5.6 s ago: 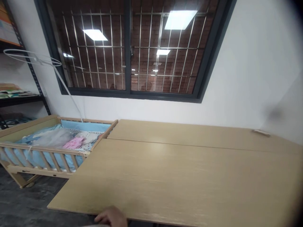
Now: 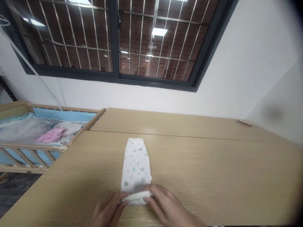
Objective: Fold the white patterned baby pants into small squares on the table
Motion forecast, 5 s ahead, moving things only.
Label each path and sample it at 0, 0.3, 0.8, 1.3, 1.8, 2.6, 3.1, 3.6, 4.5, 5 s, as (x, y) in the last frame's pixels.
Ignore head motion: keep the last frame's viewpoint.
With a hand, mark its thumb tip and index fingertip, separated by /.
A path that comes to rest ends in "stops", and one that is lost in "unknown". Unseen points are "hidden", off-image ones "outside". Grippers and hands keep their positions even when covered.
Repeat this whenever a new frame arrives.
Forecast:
white patterned baby pants: (136, 172) (135, 159) (137, 154) (136, 151) (135, 153) (138, 161) (140, 179) (143, 174) (134, 147) (139, 146)
left hand: (124, 196)/(129, 190) (129, 143)/(129, 146) (134, 143)/(133, 139) (143, 183)/(140, 165) (133, 174)/(136, 164) (124, 175)/(129, 174) (129, 199)/(131, 201) (131, 167)/(131, 167) (142, 153)/(141, 142) (137, 157)/(135, 144)
right hand: (147, 197)/(140, 194) (141, 144)/(139, 143) (141, 138)/(140, 135) (125, 155)/(121, 147) (133, 139)/(133, 132) (143, 178)/(141, 171) (148, 189)/(145, 188) (148, 166)/(147, 167) (140, 146)/(137, 139) (145, 156)/(143, 142)

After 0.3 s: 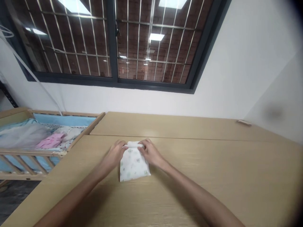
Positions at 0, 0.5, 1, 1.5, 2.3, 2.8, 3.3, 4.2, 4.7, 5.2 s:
white patterned baby pants: (134, 162) (137, 158) (135, 155) (135, 157) (137, 165) (140, 182) (143, 178) (133, 150) (139, 149) (139, 142)
left hand: (128, 146)/(128, 149) (133, 146)/(132, 142) (143, 187)/(140, 169) (133, 178)/(136, 167) (124, 179)/(128, 178) (129, 204)/(131, 206) (130, 171)/(130, 171) (141, 157)/(140, 145) (137, 160)/(135, 147) (133, 146)/(132, 138)
right hand: (140, 147)/(138, 146) (140, 141)/(139, 138) (124, 159)/(120, 151) (132, 142)/(132, 135) (143, 182)/(140, 174) (148, 193)/(144, 192) (147, 169)/(147, 170) (139, 149)/(136, 143) (145, 160)/(142, 145) (146, 137)/(146, 132)

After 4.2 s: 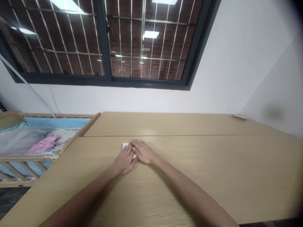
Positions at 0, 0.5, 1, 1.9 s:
white patterned baby pants: (129, 150) (134, 149) (134, 141) (134, 153)
left hand: (137, 156)/(136, 145) (132, 160)/(130, 147) (127, 146)/(126, 137) (142, 177)/(138, 163)
right hand: (135, 148)/(132, 142) (140, 159)/(138, 144) (140, 136)/(141, 131) (131, 157)/(125, 151)

